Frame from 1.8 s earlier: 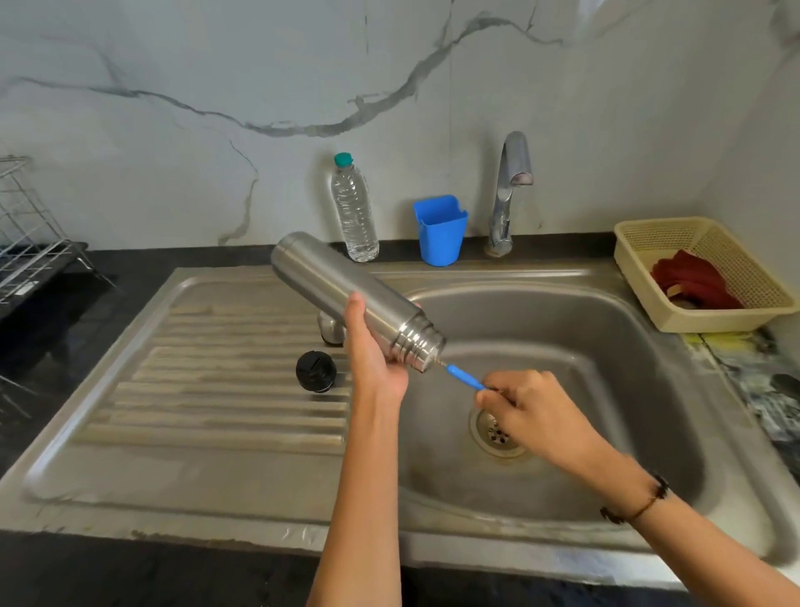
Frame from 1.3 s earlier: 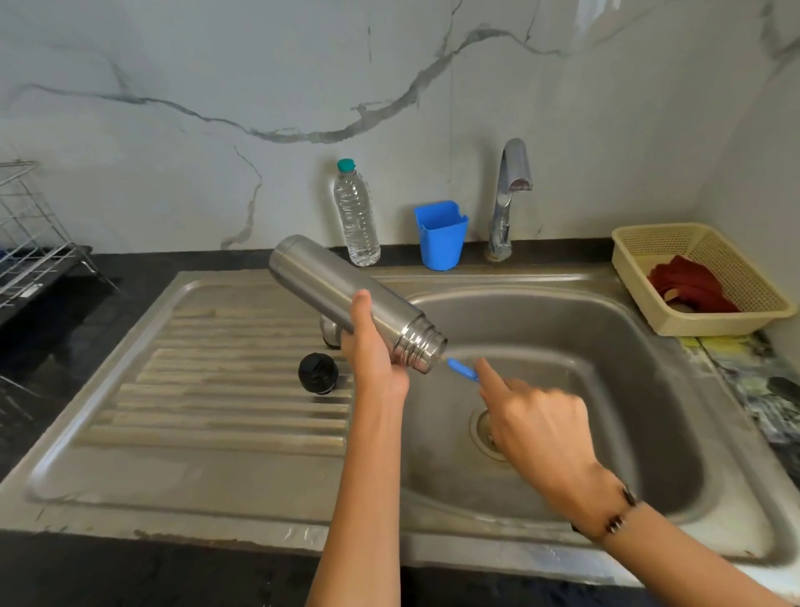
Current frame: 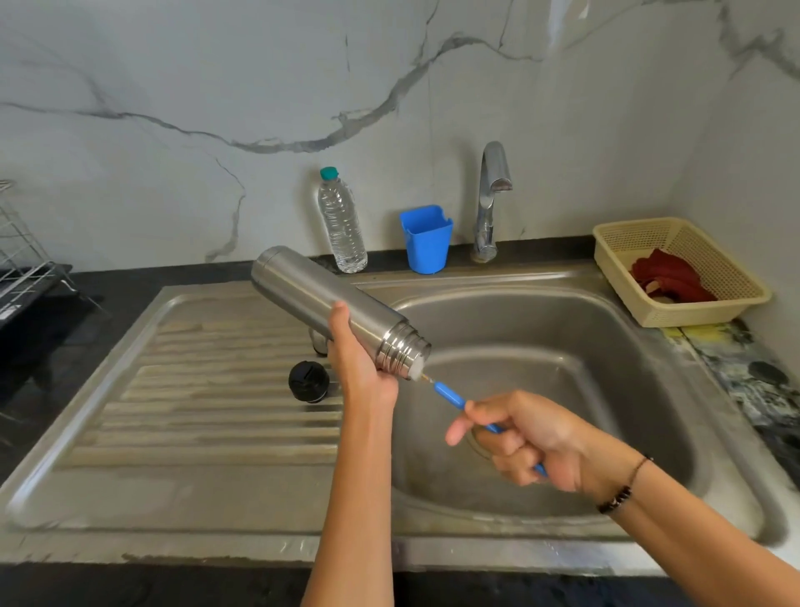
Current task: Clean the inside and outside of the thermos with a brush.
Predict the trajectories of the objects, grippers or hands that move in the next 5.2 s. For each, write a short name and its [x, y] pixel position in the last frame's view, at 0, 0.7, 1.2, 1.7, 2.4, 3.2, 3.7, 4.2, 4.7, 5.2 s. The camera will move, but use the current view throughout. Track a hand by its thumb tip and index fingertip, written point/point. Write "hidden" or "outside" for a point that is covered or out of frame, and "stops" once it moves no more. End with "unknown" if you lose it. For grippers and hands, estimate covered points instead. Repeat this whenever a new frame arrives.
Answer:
stainless steel thermos: [339, 309] [340, 316] [345, 280] [337, 307] [332, 307] [322, 305] [335, 311] [346, 310] [348, 306] [321, 314]
blue and white bottle brush: [441, 388] [446, 371] [446, 374] [446, 370] [435, 374] [427, 380] [432, 374] [438, 368] [433, 374] [438, 368]
left hand: [349, 299]/[364, 302] [353, 303]/[354, 314] [356, 277]/[388, 273] [347, 291]/[359, 298] [340, 291]/[353, 299] [325, 292]/[347, 293] [336, 296]/[353, 302] [354, 296]/[365, 301] [350, 298]/[384, 291] [339, 297]/[349, 301]
right hand: [458, 407]/[444, 438] [480, 396]/[497, 412] [465, 398]/[461, 427] [508, 399]/[511, 411] [460, 391]/[471, 419] [450, 398]/[432, 430] [450, 390]/[444, 411] [451, 375]/[474, 402] [448, 391]/[453, 418] [514, 409]/[491, 388]

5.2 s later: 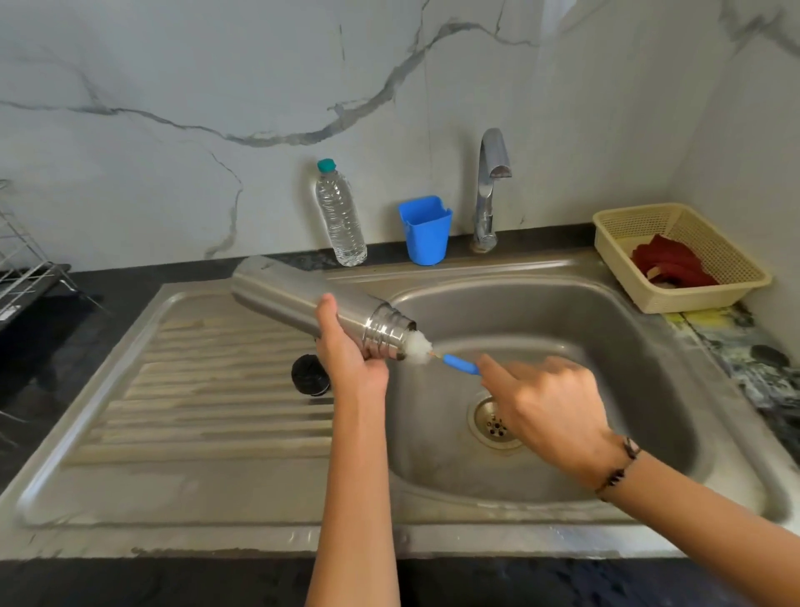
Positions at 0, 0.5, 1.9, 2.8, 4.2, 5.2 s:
stainless steel thermos: [322, 307] [336, 303] [336, 310] [335, 297] [299, 325] [264, 341]
left hand: [340, 289]/[350, 293] [348, 289]/[355, 295] [343, 290]/[356, 291] [348, 283]/[355, 289] [305, 302]/[314, 314] [280, 321]/[289, 327]
right hand: [517, 396]/[495, 376] [463, 375]/[468, 386] [503, 388]/[493, 380] [481, 370]/[467, 378] [532, 382]/[523, 395] [527, 383]/[541, 399]

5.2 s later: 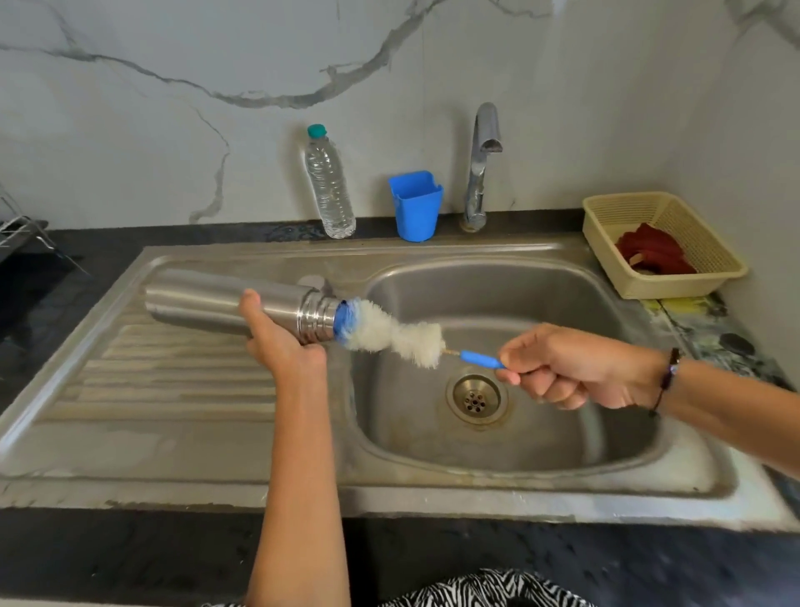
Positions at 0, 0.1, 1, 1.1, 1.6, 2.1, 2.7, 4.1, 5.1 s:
stainless steel thermos: [244, 305] [246, 297] [269, 310] [271, 304] [260, 303] [253, 313] [230, 301] [368, 268] [358, 294]
blue and white bottle brush: [412, 340] [421, 341] [439, 343] [441, 357] [446, 359] [446, 353] [486, 296] [433, 125] [433, 239]
left hand: [261, 285]/[270, 293] [268, 280]/[274, 285] [285, 287]/[298, 295] [290, 283]/[297, 294] [281, 283]/[286, 292] [277, 291]/[283, 302] [261, 287]/[256, 306] [366, 260]/[386, 265] [335, 278]/[380, 287]
right hand: [502, 357]/[513, 372] [509, 353]/[512, 374] [512, 351]/[519, 378] [518, 361]/[523, 383] [525, 365]/[538, 385] [527, 362]/[543, 391] [583, 327]/[601, 330] [476, 83]/[481, 106] [504, 289]/[482, 276]

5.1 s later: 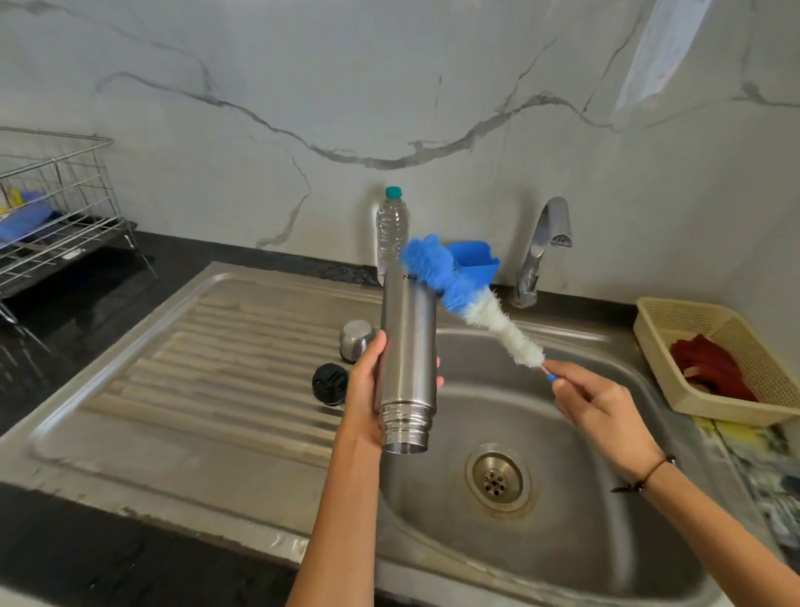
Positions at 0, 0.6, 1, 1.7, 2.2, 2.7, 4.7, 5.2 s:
stainless steel thermos: [408, 353] [395, 357] [400, 359] [406, 358] [400, 360] [382, 355] [410, 365] [407, 366]
blue and white bottle brush: [491, 315] [488, 405] [494, 309] [496, 304] [491, 362] [471, 396] [485, 323] [491, 328]
left hand: [390, 334]/[428, 350] [375, 342]/[401, 350] [383, 334]/[432, 341] [394, 326]/[438, 339] [394, 334]/[433, 342] [361, 343]/[398, 341] [404, 331]/[437, 336] [406, 328]/[444, 337]
right hand: [555, 380]/[535, 362] [576, 434]/[554, 425] [568, 361]/[547, 352] [567, 363]/[549, 357] [560, 406]/[546, 400] [550, 429]/[536, 431] [549, 386]/[542, 387] [557, 392]/[549, 389]

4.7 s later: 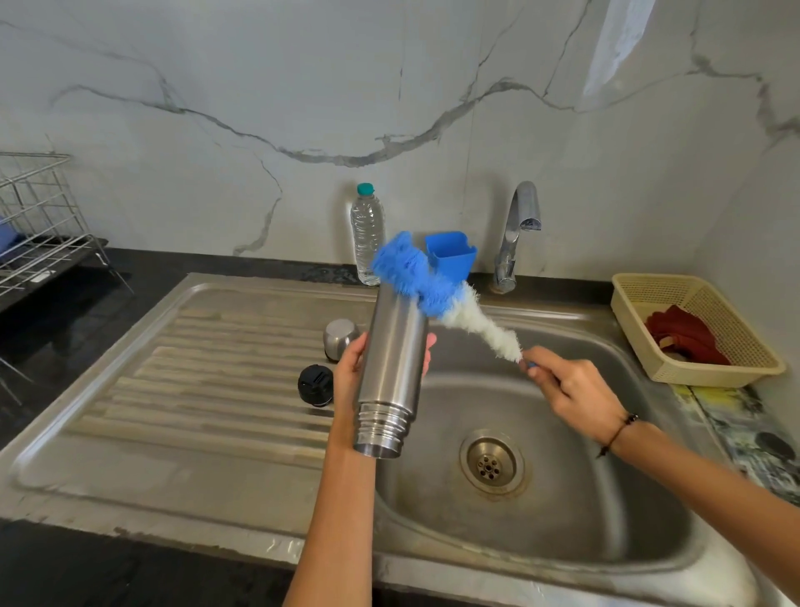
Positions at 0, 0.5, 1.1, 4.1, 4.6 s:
stainless steel thermos: [392, 359] [388, 361] [388, 365] [392, 365] [403, 374]
blue and white bottle brush: [464, 312] [469, 316] [454, 357] [468, 313] [450, 320]
left hand: [382, 326]/[418, 329] [383, 323]/[423, 329] [392, 339]/[403, 354] [378, 322]/[412, 333] [398, 324]/[395, 332]
right hand: [529, 368]/[523, 369] [536, 373]/[529, 370] [526, 389]/[522, 390] [526, 379]/[522, 385] [519, 392]/[504, 372]

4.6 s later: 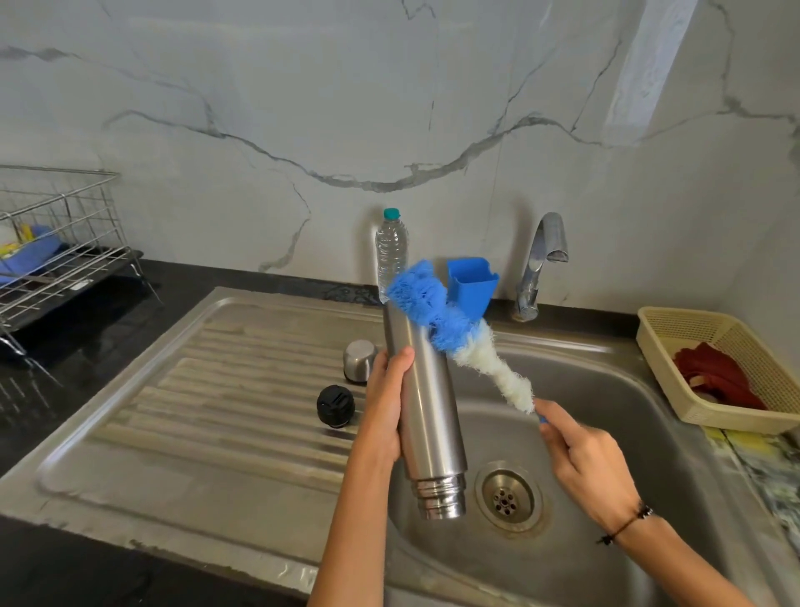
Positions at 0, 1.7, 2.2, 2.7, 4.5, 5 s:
stainless steel thermos: [424, 400] hidden [412, 398] [396, 382] hidden hidden
blue and white bottle brush: [474, 348] [477, 356] [477, 356] [476, 373] [480, 438] [505, 442]
right hand: [543, 426]/[528, 405] [531, 434]/[512, 429] [523, 428]/[504, 424] [531, 444]/[519, 455] [526, 433]/[563, 457] [546, 443]/[587, 464]

